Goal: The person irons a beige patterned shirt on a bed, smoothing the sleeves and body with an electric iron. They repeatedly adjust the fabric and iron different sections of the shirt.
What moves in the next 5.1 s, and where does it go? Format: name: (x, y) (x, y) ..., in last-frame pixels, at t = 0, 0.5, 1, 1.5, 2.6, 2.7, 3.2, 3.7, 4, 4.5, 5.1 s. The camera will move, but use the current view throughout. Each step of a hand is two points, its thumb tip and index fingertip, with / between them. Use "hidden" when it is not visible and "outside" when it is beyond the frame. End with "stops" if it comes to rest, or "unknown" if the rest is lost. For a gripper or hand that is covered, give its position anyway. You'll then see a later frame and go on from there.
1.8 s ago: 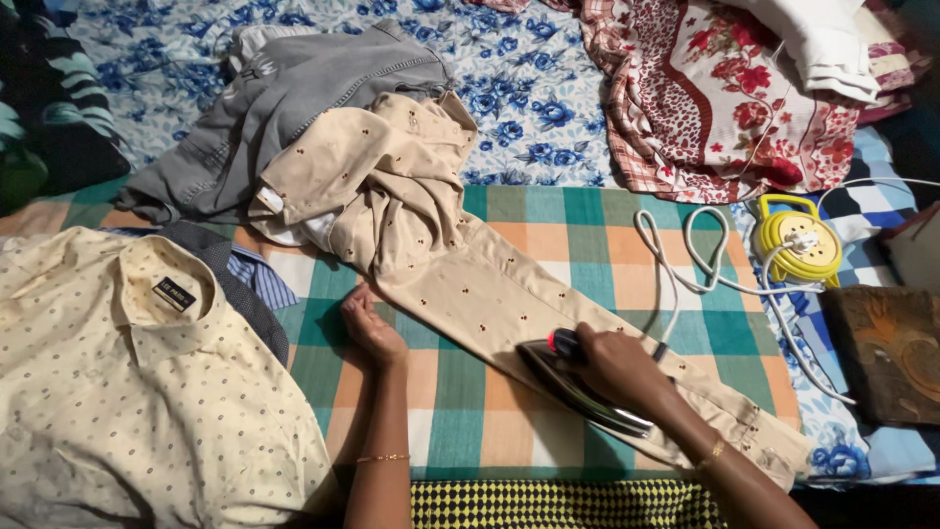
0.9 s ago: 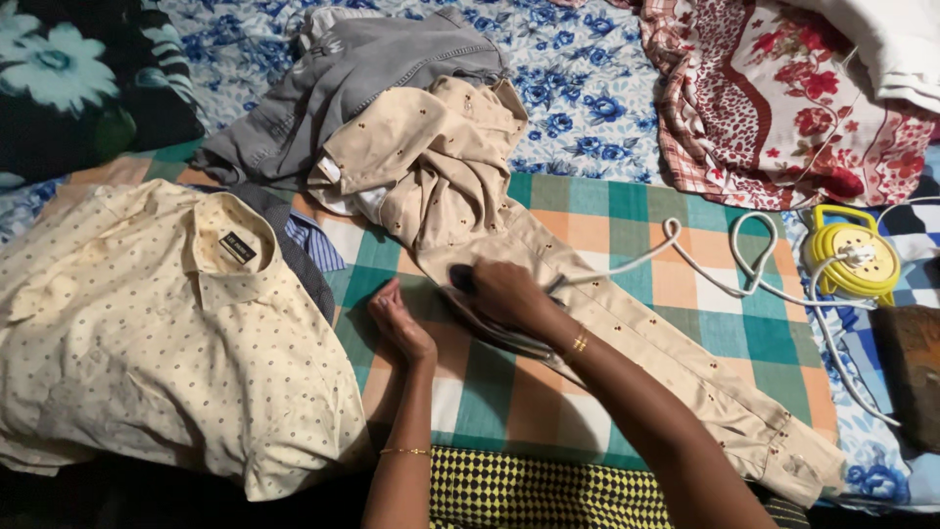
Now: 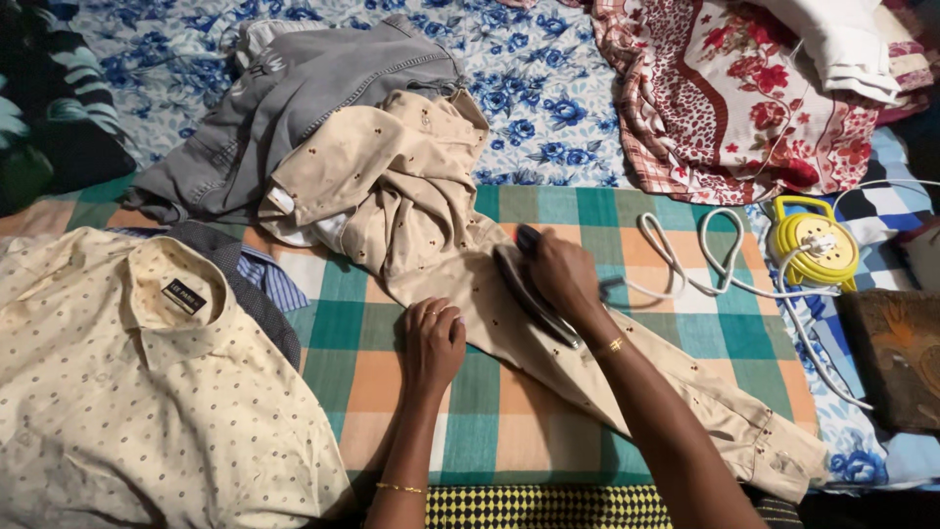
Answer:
black electric iron: (540, 291) (537, 256) (618, 232) (698, 276) (705, 267) stops
beige patterned shirt: (426, 220) (426, 220) (426, 220) (426, 220) (452, 251) (460, 280) (478, 343) (454, 339) (415, 367) (431, 384) (454, 422)
left hand: (457, 318)/(454, 310) (444, 316)/(444, 312) (440, 312)/(433, 306) (429, 302)/(410, 295) (423, 281)/(422, 283) (424, 267)/(426, 267) (545, 491)/(543, 477) (418, 430)/(412, 390) (393, 420)/(396, 401) (375, 461)/(382, 427) (312, 479)/(304, 435)
right hand: (528, 252)/(548, 248) (527, 220)/(540, 215) (623, 210)/(645, 201) (719, 278)/(718, 281) outside outside (580, 355)/(566, 354) (505, 466)/(485, 449) (496, 485)/(482, 477) (491, 333)/(482, 289) (745, 426)/(743, 380)

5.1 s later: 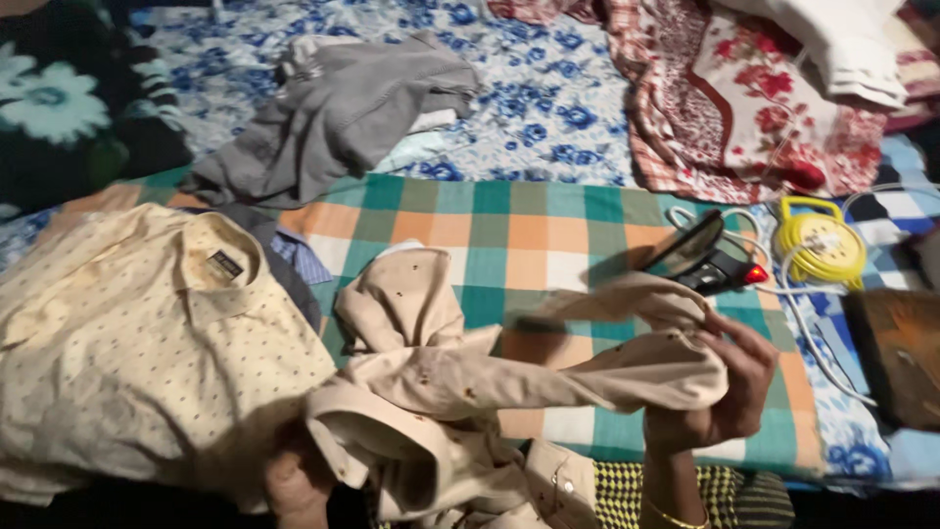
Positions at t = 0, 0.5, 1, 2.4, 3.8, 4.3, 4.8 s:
beige patterned shirt: (441, 389) (397, 358) (399, 350) (376, 353) (421, 361) stops
left hand: (311, 440)/(308, 402) (266, 289)/(236, 283) (540, 356)/(535, 319) (459, 341)/(436, 314) (403, 393)/(413, 386) (383, 361)/(395, 352) (442, 426)/(445, 417)
right hand: (688, 374)/(690, 336) (611, 358)/(609, 331) (655, 388)/(654, 353) (756, 356)/(766, 361) (765, 377)/(762, 356) (701, 369)/(706, 354) (777, 352)/(789, 356)

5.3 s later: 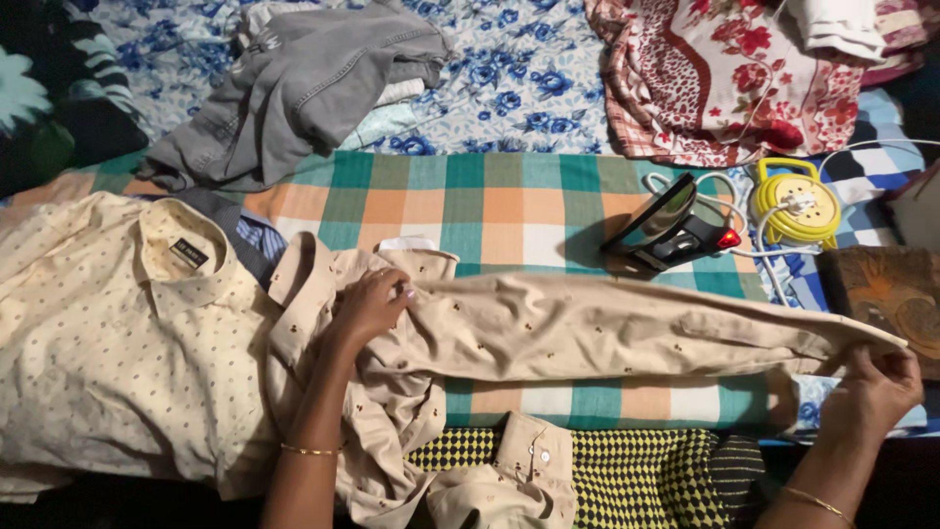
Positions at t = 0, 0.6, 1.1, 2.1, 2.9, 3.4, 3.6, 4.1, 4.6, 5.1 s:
beige patterned shirt: (404, 360) (407, 359) (411, 343) (413, 339) (407, 326) (354, 349) (346, 316) (373, 293) stops
left hand: (411, 290)/(405, 282) (429, 307)/(419, 269) (363, 225)/(373, 230) (411, 238)/(411, 238) (361, 177)/(359, 178) (97, 238)/(114, 234) (137, 112)/(141, 113) (486, 289)/(477, 279) (417, 301)/(406, 305) (486, 325)/(489, 289)
right hand: (849, 343)/(867, 341) (833, 340)/(852, 337) (836, 340)/(851, 343) (862, 363)/(869, 361) (866, 357)/(887, 349) (854, 351)/(876, 350) (790, 328)/(801, 322) (697, 318)/(710, 297) (726, 316)/(729, 304) (690, 329)/(693, 309)

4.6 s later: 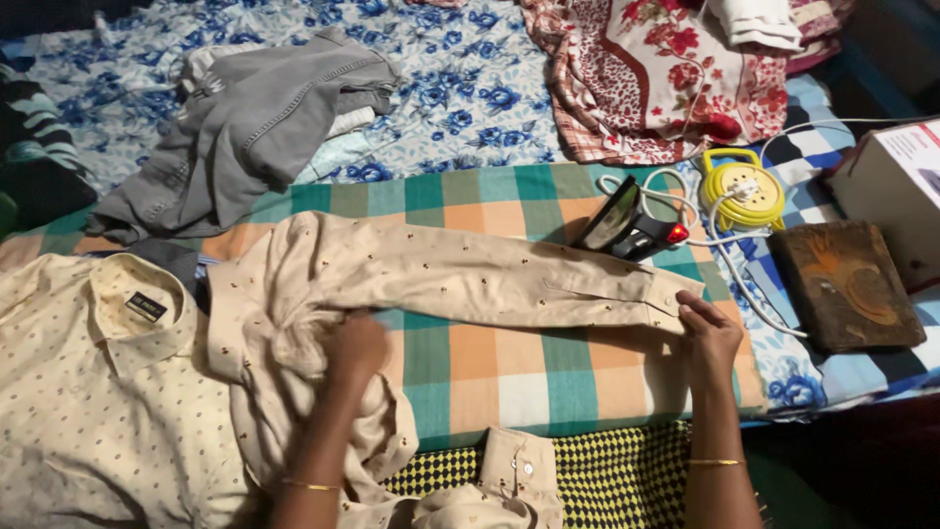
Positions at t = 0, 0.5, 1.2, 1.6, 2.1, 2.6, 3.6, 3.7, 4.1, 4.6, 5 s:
black electric iron: (629, 225) (629, 225) (629, 225) (627, 223) (529, 262) (391, 274) (466, 302) (463, 279) (483, 285) (526, 308) (532, 277)
left hand: (382, 329)/(373, 333) (452, 345)/(450, 309) (517, 361)/(514, 328) (468, 355)/(458, 337) (447, 361)/(435, 350) (441, 365)/(414, 351) (450, 354)/(427, 327) (447, 350)/(431, 328) (443, 354)/(436, 335) (439, 351)/(434, 331) (437, 349)/(433, 336)
right hand: (684, 307)/(685, 295) (652, 324)/(652, 304) (635, 319)/(648, 306) (641, 239)/(654, 226) (524, 241)/(547, 228) (360, 246)/(383, 238) (452, 271)/(467, 258) (449, 248)/(467, 235) (459, 261)/(477, 238) (510, 278)/(535, 268) (509, 260)/(523, 240)

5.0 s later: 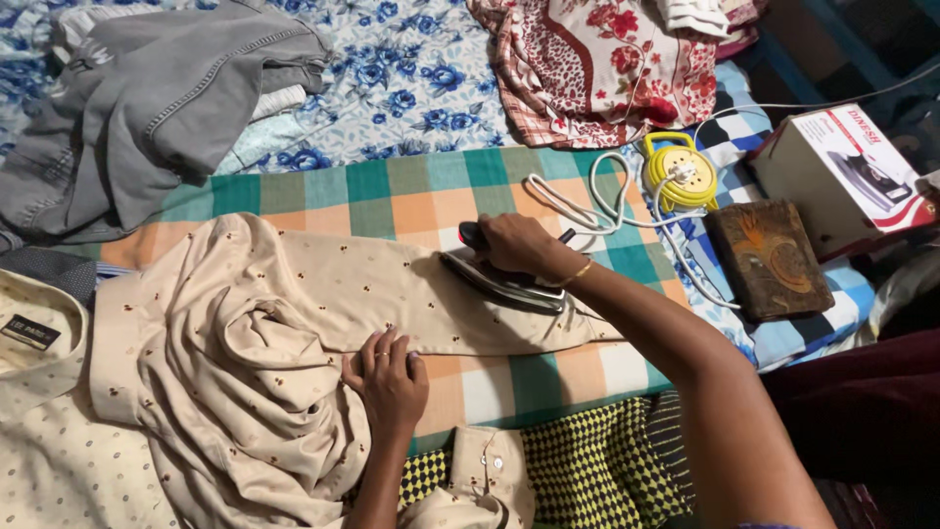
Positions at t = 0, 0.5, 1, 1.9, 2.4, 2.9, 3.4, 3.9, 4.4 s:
black electric iron: (507, 272) (578, 304) (577, 310) (481, 307) (498, 285) (339, 255) (403, 310) (467, 257) (478, 196)
left hand: (410, 354)/(405, 341) (409, 353)/(404, 339) (412, 354)/(400, 337) (419, 356)/(408, 327) (416, 350)/(414, 337) (421, 361)/(414, 342) (402, 358)/(376, 345) (407, 359)/(393, 333) (404, 353)/(398, 337)
right hand: (478, 254)/(490, 231) (556, 287)/(569, 263) (568, 319)/(584, 295) (446, 279)/(468, 272) (471, 269)/(495, 249) (290, 229)/(311, 221) (366, 302)/(380, 280) (444, 237)/(464, 218) (452, 167)/(483, 161)

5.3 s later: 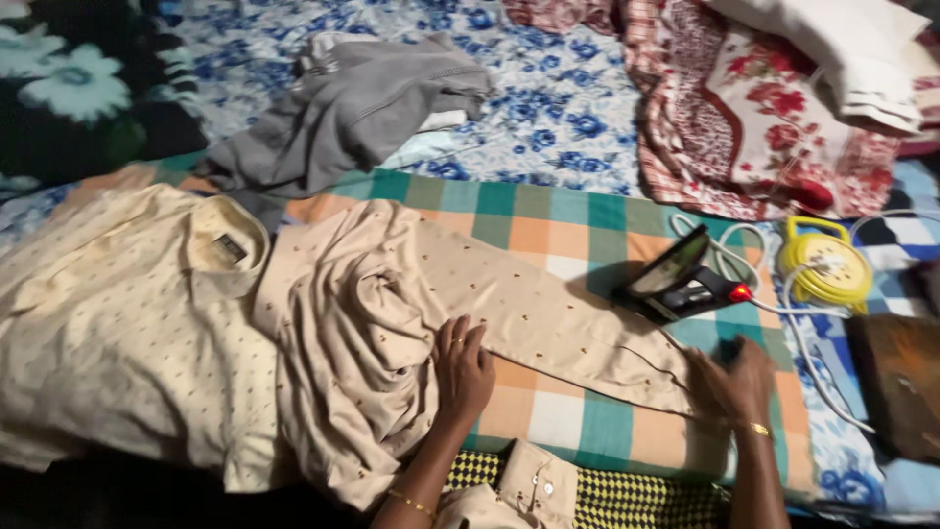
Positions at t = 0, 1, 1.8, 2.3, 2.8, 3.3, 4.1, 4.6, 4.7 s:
black electric iron: (686, 279) (686, 279) (685, 277) (627, 276) (551, 356) (498, 293) (525, 361) (463, 281) (459, 273)
beige patterned shirt: (394, 323) (436, 337) (413, 337) (413, 337) (413, 337) (413, 337) (431, 353) stops
left hand: (481, 349)/(479, 327) (596, 402)/(588, 370) (493, 379)/(476, 355) (489, 370)/(468, 344) (488, 384)/(465, 352) (487, 375)/(468, 348) (412, 270)/(407, 264) (416, 256)/(402, 246) (419, 258)/(404, 247)
right hand: (691, 351)/(739, 335) (754, 371)/(786, 358) (705, 289)/(714, 282) (612, 247)/(634, 260) (516, 322)/(545, 318) (486, 255)/(498, 254) (500, 321)/(528, 316) (438, 239)/(464, 237) (432, 232)/(459, 229)

